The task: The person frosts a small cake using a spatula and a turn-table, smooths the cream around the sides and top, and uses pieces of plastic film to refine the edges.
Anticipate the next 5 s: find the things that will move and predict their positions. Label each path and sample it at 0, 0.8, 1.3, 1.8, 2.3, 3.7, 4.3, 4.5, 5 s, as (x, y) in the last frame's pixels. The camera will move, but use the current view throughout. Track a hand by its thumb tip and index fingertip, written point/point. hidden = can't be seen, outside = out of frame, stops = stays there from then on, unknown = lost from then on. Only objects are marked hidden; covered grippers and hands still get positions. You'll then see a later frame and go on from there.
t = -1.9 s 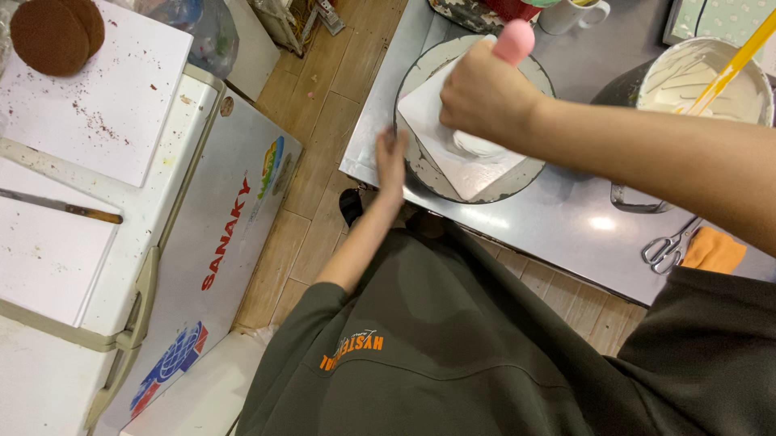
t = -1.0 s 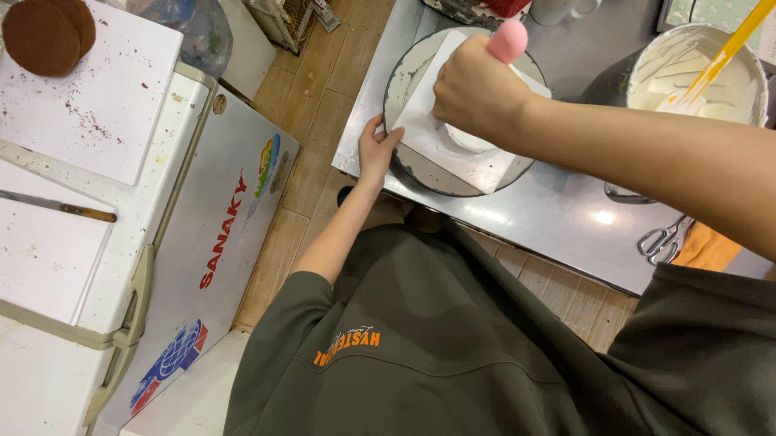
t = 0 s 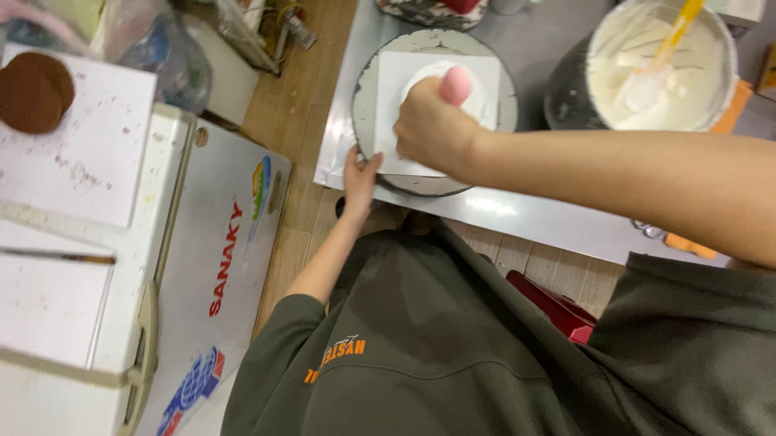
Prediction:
pink-handled icing spatula: (453, 88) (662, 54) (670, 86) (688, 108) (702, 107) (393, 124) (387, 96) (385, 118) (396, 75)
round metal cake turntable: (434, 113) (440, 116) (440, 116) (440, 116) (440, 116) (434, 121) (427, 120) stops
white frosted cake on square board: (446, 91) (435, 113) (435, 113) (435, 113) (435, 113) (450, 127) (444, 122) (441, 128) (443, 114)
left hand: (380, 156)/(370, 144) (392, 155)/(368, 164) (392, 154)/(366, 155) (393, 156)/(370, 151) (393, 155)/(366, 154) (426, 196)/(418, 184) (427, 195)/(412, 181) stops
right hand: (455, 122)/(456, 123) (683, 72)/(685, 63) (684, 98)/(679, 105) (703, 114)/(700, 110) (720, 117)/(714, 108) (425, 109)/(430, 108) (396, 90)/(402, 86) (405, 111)/(411, 102) (415, 76)/(422, 67)

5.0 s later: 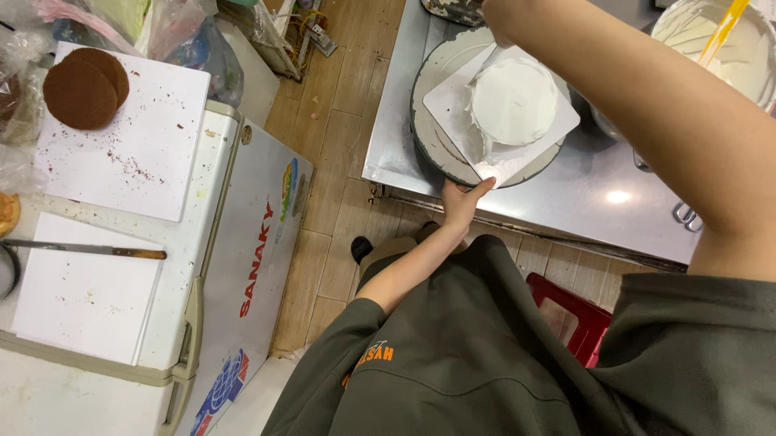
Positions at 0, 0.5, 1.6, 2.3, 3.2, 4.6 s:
pink-handled icing spatula: (495, 55) (515, 39) (530, 45) (542, 47) (535, 48) (697, 102)
white frosted cake on square board: (513, 102) (507, 124) (494, 123) (493, 124) (497, 120) (504, 114)
left hand: (492, 180)/(474, 168) (462, 171)/(445, 157) (456, 172)/(445, 157) (422, 129)/(412, 113) (444, 156)/(431, 141) (431, 130)/(418, 119)
right hand: (516, 55)/(523, 45) (510, 99)/(511, 95) (503, 98)/(507, 95) (511, 94)/(516, 95) (529, 97)/(529, 97) (723, 132)/(717, 98)

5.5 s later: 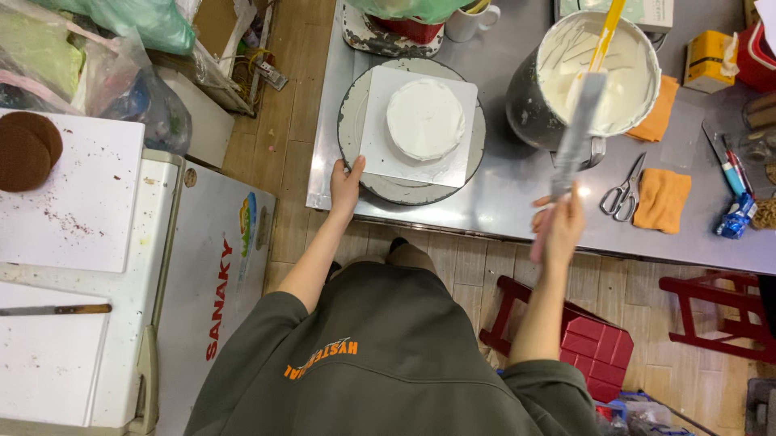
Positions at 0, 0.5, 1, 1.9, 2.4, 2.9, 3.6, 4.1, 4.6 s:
pink-handled icing spatula: (564, 176) (492, 208) (482, 213) (480, 218) (481, 219) (529, 203) (515, 184) (461, 140) (461, 131)
left hand: (361, 155)/(357, 162) (358, 154)/(356, 160) (389, 182)/(383, 183) (336, 171)/(365, 177) (339, 184)/(373, 184) (331, 168)/(361, 166) (359, 174)/(382, 179) (343, 172)/(361, 171) (310, 174)/(325, 163)
right hand: (559, 195)/(570, 174) (498, 218)/(494, 228) (487, 220)/(486, 234) (485, 225)/(483, 238) (487, 231)/(487, 244) (530, 224)/(527, 207) (512, 224)/(522, 200) (475, 175)/(470, 152) (475, 160)/(472, 142)

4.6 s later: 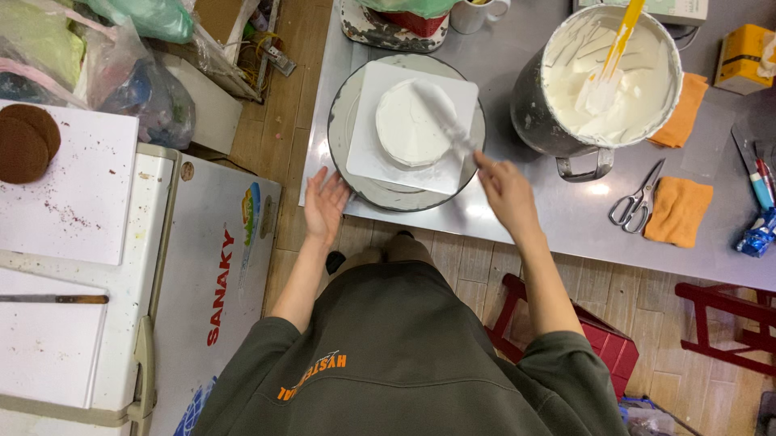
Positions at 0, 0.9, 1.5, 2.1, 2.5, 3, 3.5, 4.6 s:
pink-handled icing spatula: (463, 142) (444, 160) (453, 134) (439, 137) (604, 131) (679, 219) (719, 120) (659, 86)
white frosted cake on square board: (416, 122) (408, 133) (401, 125) (399, 120) (399, 121) (409, 118) stops
left hand: (307, 180)/(325, 166) (296, 181)/(333, 176) (294, 189)/(323, 174) (311, 188)/(328, 176) (364, 190)/(357, 180) (376, 180)/(373, 175) (375, 183)/(371, 179) (381, 184)/(373, 178)
right hand: (477, 174)/(474, 154) (472, 182)/(462, 163) (479, 158)/(469, 139) (469, 155)/(450, 139) (590, 181)/(607, 153) (692, 285)/(695, 248) (744, 111)/(752, 115) (666, 110)/(674, 92)

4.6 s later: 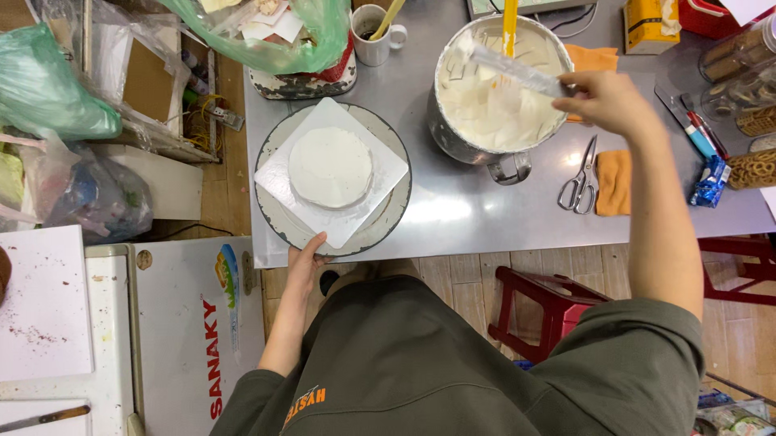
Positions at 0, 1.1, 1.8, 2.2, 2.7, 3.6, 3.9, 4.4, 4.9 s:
pink-handled icing spatula: (546, 85) (554, 101) (325, 203) (287, 174) (236, 166) (262, 174) (263, 179) (267, 202) (251, 197)
round metal cake turntable: (333, 179) (333, 179) (324, 192) (325, 195) (318, 199) (311, 195) stops
white frosted cake on square board: (330, 167) (330, 167) (321, 177) (326, 197) (322, 202) (315, 200) (322, 197) (314, 171) (318, 181)
left hand: (321, 235)/(317, 228) (316, 234)/(305, 227) (317, 252)/(296, 238) (307, 249)/(294, 236) (321, 257)/(309, 245) (324, 255)/(320, 245) (309, 249)/(297, 237) (269, 225)/(262, 216) (314, 257)/(304, 246)
right hand: (557, 107)/(562, 87) (563, 115)/(573, 104) (357, 205)/(334, 198) (288, 220)/(290, 217) (258, 215)/(261, 212) (272, 220)/(278, 220) (276, 221)/(279, 220) (286, 224)/(285, 228) (269, 220)/(268, 219)

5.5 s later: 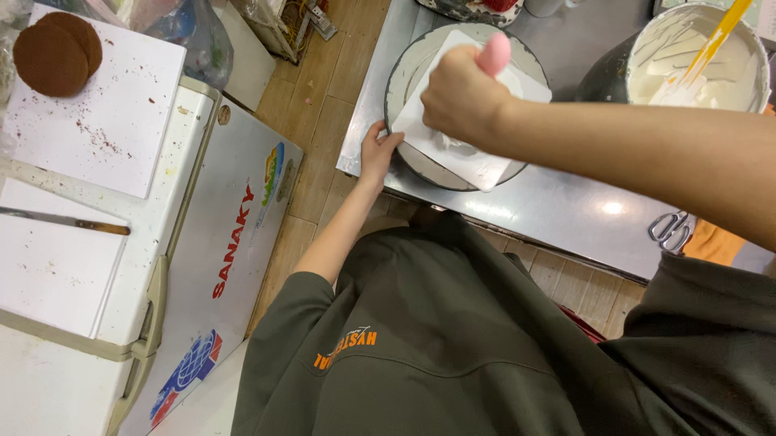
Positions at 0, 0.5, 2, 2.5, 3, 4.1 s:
pink-handled icing spatula: (491, 58) (478, 67) (489, 21) (497, 23) (504, 21) (505, 61)
white frosted cake on square board: (479, 107) (486, 99) (464, 115) (469, 114) (472, 112) (495, 91)
left hand: (400, 133)/(394, 119) (429, 166)/(416, 153) (432, 154)/(409, 138) (437, 167)/(419, 148) (450, 161)/(416, 152) (435, 161)/(408, 143)
right hand: (478, 106)/(481, 108) (471, 107)/(472, 104) (477, 76)/(476, 69) (472, 78)/(474, 78) (483, 75)/(481, 68) (492, 108)/(491, 108)

